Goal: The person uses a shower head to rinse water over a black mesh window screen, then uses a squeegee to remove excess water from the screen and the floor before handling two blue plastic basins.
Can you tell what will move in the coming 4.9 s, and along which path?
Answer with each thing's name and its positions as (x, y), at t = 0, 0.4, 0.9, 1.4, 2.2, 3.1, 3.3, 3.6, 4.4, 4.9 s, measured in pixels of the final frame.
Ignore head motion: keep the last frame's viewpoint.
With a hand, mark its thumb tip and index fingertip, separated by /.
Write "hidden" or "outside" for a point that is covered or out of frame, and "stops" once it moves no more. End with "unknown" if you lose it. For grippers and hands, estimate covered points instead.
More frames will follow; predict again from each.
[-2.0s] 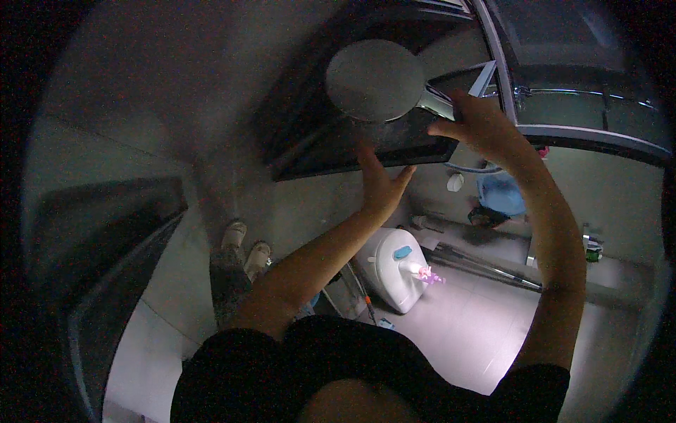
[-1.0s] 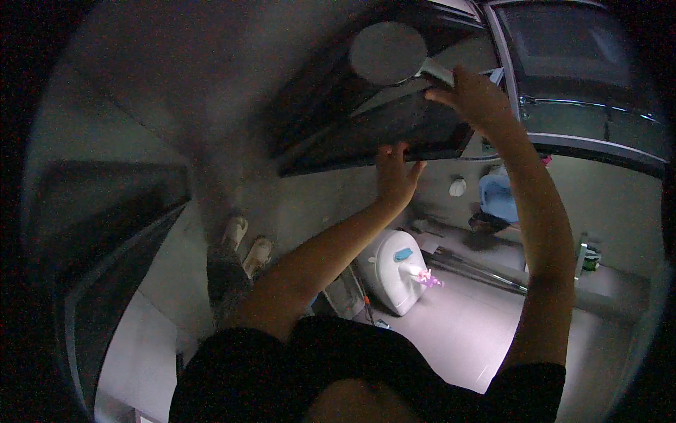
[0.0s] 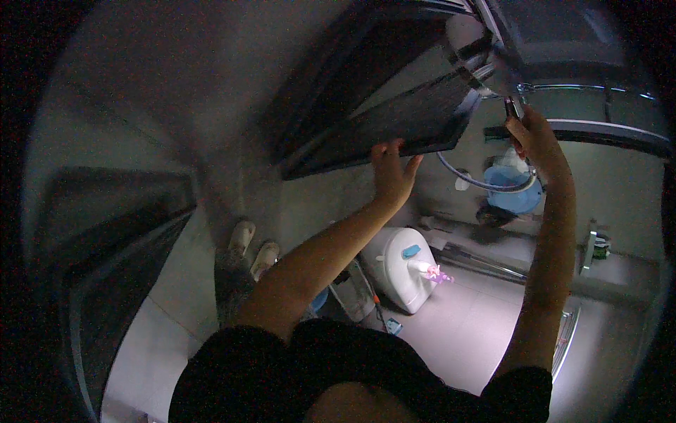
chrome handheld shower head: (481, 55) (577, 99) (511, 216) (461, 229) (442, 255) (450, 280) (444, 253) (457, 231) (412, 239) (365, 300)
black mesh window screen: (389, 127) (390, 112) (383, 86) (372, 104) (372, 104) hidden hidden hidden hidden hidden
black mesh window screen: (114, 294) (114, 294) (114, 294) (114, 294) (157, 301) (350, 196) (346, 133) (350, 94) (371, 89) (342, 120)
left hand: (419, 160)/(403, 144) (400, 121)/(393, 109) (353, 71)/(347, 55) (237, 199)/(217, 173) (118, 359)/(91, 343) (485, 190)/(496, 146) (455, 108)/(452, 76) (435, 46)/(435, 22) (406, 91)/(396, 77) (271, 307)/(269, 285)
right hand: (505, 116)/(513, 119) (553, 153)/(550, 162) (465, 224)/(472, 212) (427, 249)/(437, 239) (417, 273)/(426, 274) (443, 289)/(448, 285) (430, 272)/(438, 270) (433, 251)/(438, 252) (386, 264)/(393, 258) (368, 316)/(382, 310)

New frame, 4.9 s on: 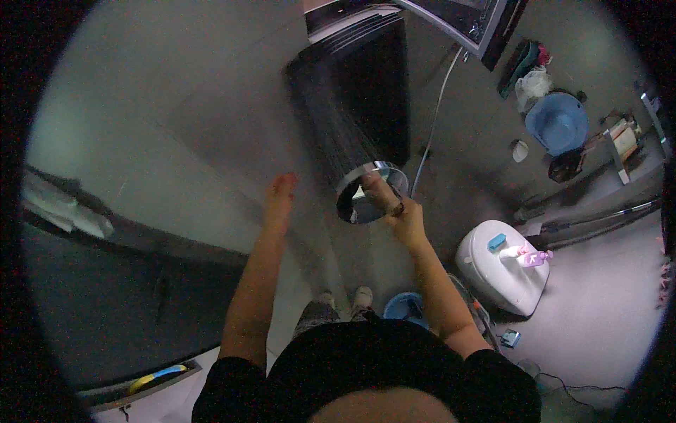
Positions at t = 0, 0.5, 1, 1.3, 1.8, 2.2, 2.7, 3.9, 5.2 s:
chrome handheld shower head: (372, 192) (368, 257) (391, 247) (425, 199) (499, 151) (506, 134) (465, 180) (395, 252) (336, 220)
left hand: (290, 174)/(296, 173) (251, 221)/(260, 218) (246, 231)/(258, 228) (244, 226)/(256, 222) (238, 216)/(251, 210) (274, 199)/(285, 195) (303, 181)/(310, 181) (365, 140)/(375, 144) (242, 206)/(253, 198)
right hand: (386, 218)/(396, 209) (388, 270)/(397, 259) (396, 265)/(408, 259) (402, 228)/(417, 236) (463, 178)/(458, 186) (476, 156)/(476, 165) (458, 204)/(466, 207) (412, 251)/(415, 239) (352, 244)/(360, 234)

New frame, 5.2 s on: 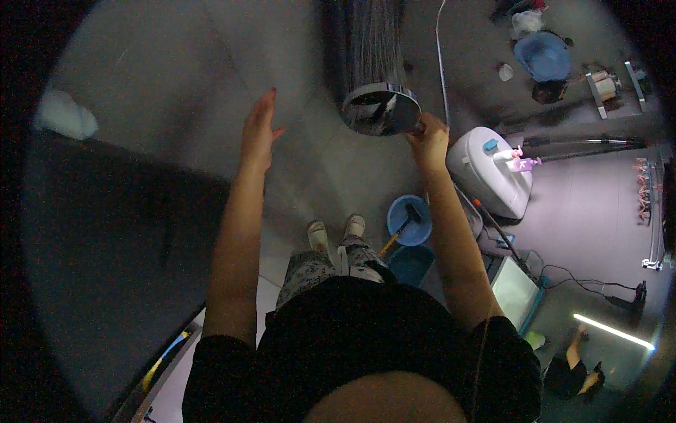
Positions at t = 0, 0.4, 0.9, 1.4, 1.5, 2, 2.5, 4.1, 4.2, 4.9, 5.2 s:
chrome handheld shower head: (380, 110) (421, 137) (404, 186) (403, 180) (407, 177) (413, 151) (461, 61) outside outside outside outside
left hand: (268, 99)/(271, 93) (284, 87)/(283, 78) (340, 129)/(337, 101) (373, 160)/(372, 138) (378, 158)/(377, 135) (395, 124)/(391, 108) (382, 46)/(377, 40) (432, 13)/(426, 9) (430, 11)/(424, 7) (434, 1)/outside outside
right hand: (403, 136)/(414, 123) (424, 160)/(434, 151) (426, 194)/(437, 183) (430, 187)/(434, 180) (430, 183)/(434, 176) (427, 161)/(437, 152) (444, 87)/(453, 90) outside outside outside outside

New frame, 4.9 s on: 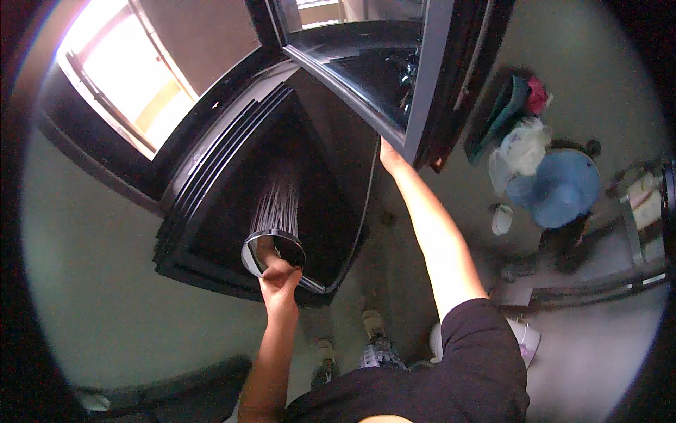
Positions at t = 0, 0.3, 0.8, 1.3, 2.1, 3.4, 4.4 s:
chrome handheld shower head: (274, 254) (278, 234) (313, 223) (436, 210) hidden hidden hidden
left hand: (297, 271)/(289, 271) (305, 253)/(298, 256) (330, 242)/(325, 245) (449, 251)/(441, 248) (510, 91)/(520, 59) (470, 2)/outside (473, 84)/(488, 77)
right hand: (388, 132)/(397, 115) (395, 123)/(402, 108) (356, 270)/(356, 254) (417, 248)/(426, 239) outside unknown

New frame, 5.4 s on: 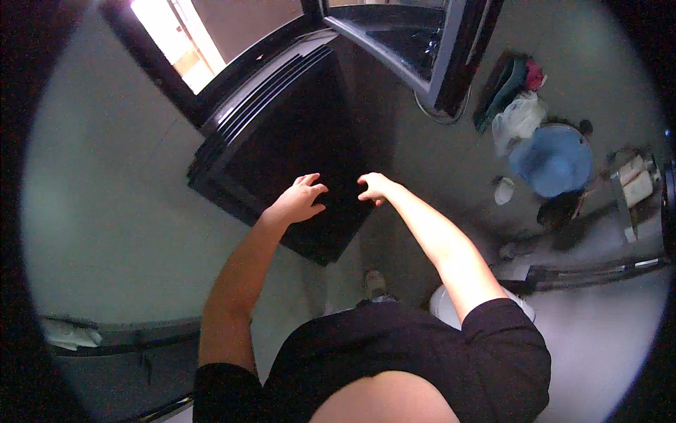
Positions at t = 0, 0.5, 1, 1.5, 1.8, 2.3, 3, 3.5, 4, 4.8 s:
long-handled floor squeegee: hidden hidden hidden (448, 380) (447, 379) (446, 375) (318, 368) (246, 389) (279, 352) (287, 327)
left hand: (322, 207)/(327, 188) (301, 279)/(310, 259) (339, 354)/(356, 342) (322, 363)/(334, 353) (308, 363)/(318, 352) (305, 359)/(314, 348) (195, 363)/(191, 350) (190, 394)/(184, 384) (198, 389)/(193, 379) (205, 379)/(199, 369)
right hand: (361, 198)/(360, 181) (337, 274)/(341, 259) (414, 371)/(425, 353) (452, 418)/(457, 414) (457, 416)/(465, 412) (458, 411)/(466, 411) (381, 384)/(391, 381) (266, 386)/(263, 379) (309, 340)/(308, 333) (325, 312)/(317, 306)

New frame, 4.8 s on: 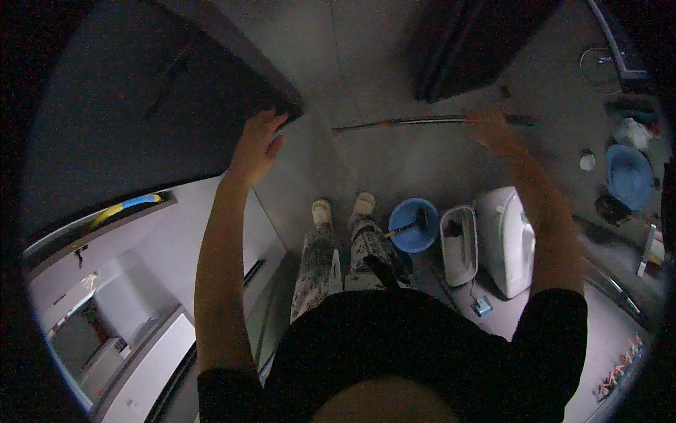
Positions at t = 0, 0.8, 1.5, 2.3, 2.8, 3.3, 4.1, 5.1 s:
long-handled floor squeegee: (412, 122) (421, 128) (414, 127) (400, 163) (408, 162) (474, 152) (498, 184) (509, 138)
left hand: (282, 135)/(284, 115) (307, 129)/(314, 108) (328, 130)/(338, 109) (329, 140)/(339, 122) (352, 134)/(362, 116) (373, 126)/(383, 110) (416, 54)/(428, 46) (519, 115)/(538, 125)
right hand: (476, 125)/(470, 115) (478, 149)/(480, 148) (429, 177)/(433, 171) (418, 224)/(420, 218) (452, 213)/(452, 205) (527, 181)/(523, 173) (528, 237)/(532, 235) (505, 143)/(500, 139)

